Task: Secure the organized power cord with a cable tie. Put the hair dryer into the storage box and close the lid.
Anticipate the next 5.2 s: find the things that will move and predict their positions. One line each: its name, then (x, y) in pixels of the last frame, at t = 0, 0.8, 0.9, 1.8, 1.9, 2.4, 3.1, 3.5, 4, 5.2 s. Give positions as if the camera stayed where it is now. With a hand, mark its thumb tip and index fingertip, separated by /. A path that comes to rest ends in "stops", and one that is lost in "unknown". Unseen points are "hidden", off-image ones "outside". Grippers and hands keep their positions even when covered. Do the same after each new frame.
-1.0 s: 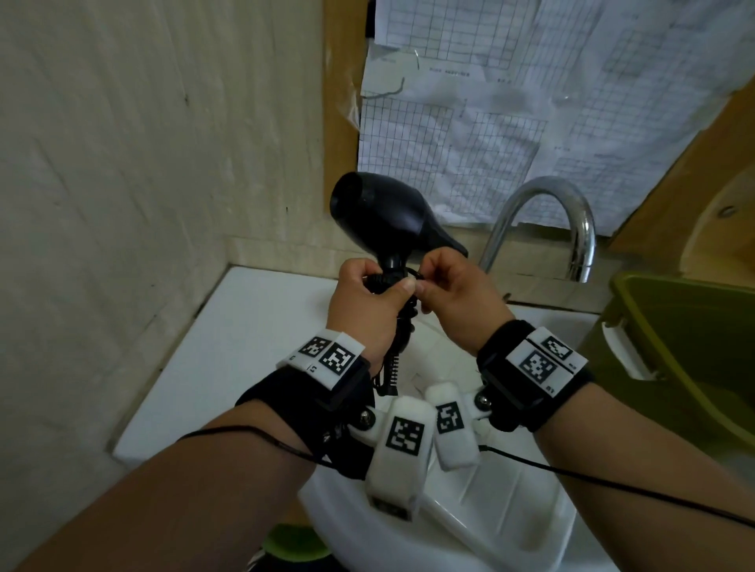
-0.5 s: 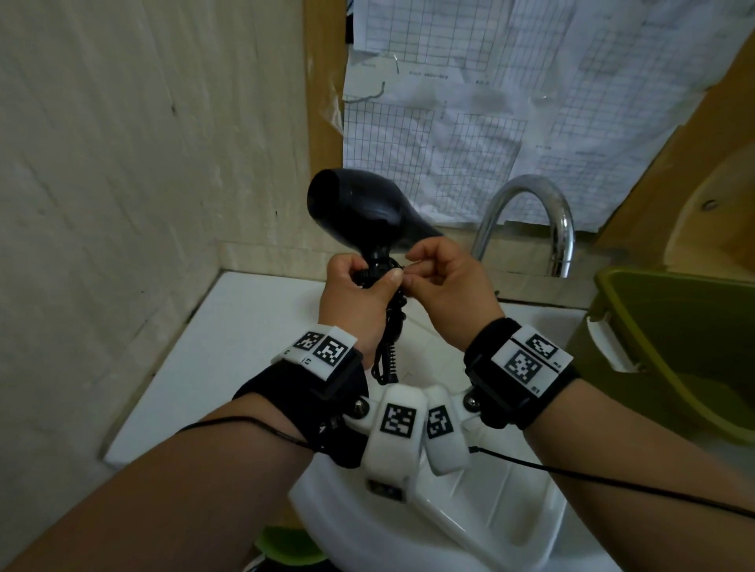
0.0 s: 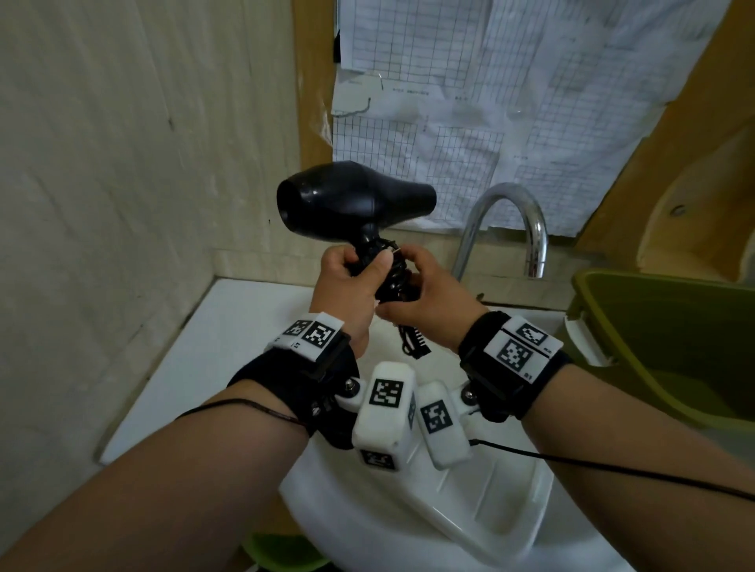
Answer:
black hair dryer with wrapped cord: (352, 205) (576, 148) (634, 144) (650, 339) (638, 339) (644, 386) (696, 394) stops
white plastic storage box lid: (454, 469) (454, 469) (454, 469) (454, 469) (454, 469) (454, 469) (454, 469) (454, 469) (454, 469) (345, 201)
left hand: (385, 250)/(368, 253) (501, 210)/(450, 182) (543, 204)/(492, 174) (675, 255)/(667, 239) (664, 259)/(664, 245) (648, 279)/(630, 262) (595, 281)/(598, 273) (475, 286)/(475, 280) (373, 341)/(373, 342) (288, 138)/(286, 131)
right hand: (374, 307)/(387, 250) (599, 261)/(617, 187) (655, 262)/(672, 184) (754, 358)/(690, 320) (741, 362)/(679, 323) (739, 394)/(677, 366) (705, 269)/(706, 254) (504, 311)/(502, 301) (436, 409)/(426, 379) (366, 212)/(355, 188)

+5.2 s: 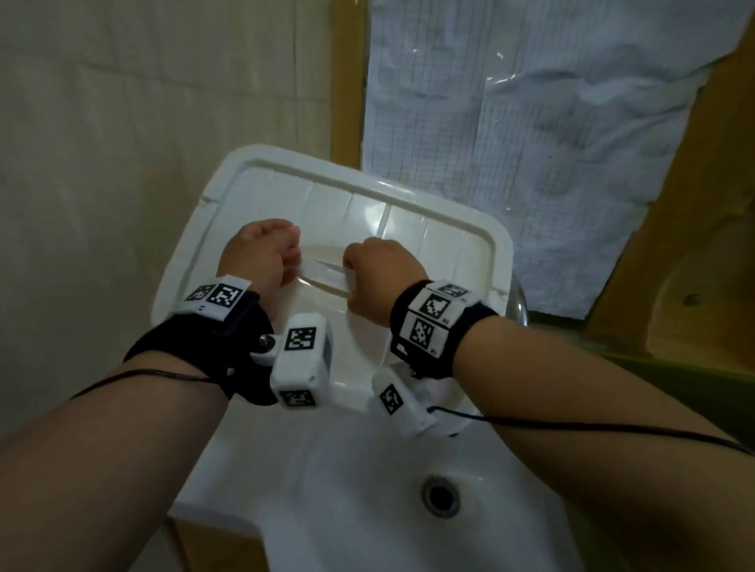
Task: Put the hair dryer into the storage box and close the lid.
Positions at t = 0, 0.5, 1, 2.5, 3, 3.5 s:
white plastic storage box lid: (334, 277) (576, 284) (750, 410) (727, 445) stops
left hand: (298, 232)/(296, 228) (497, 215)/(503, 213) (663, 303)/(673, 303) (627, 419)/(584, 416) (623, 416)/(598, 416) (622, 418)/(594, 416)
right hand: (355, 286)/(351, 267) (625, 294)/(602, 260) outside outside outside outside

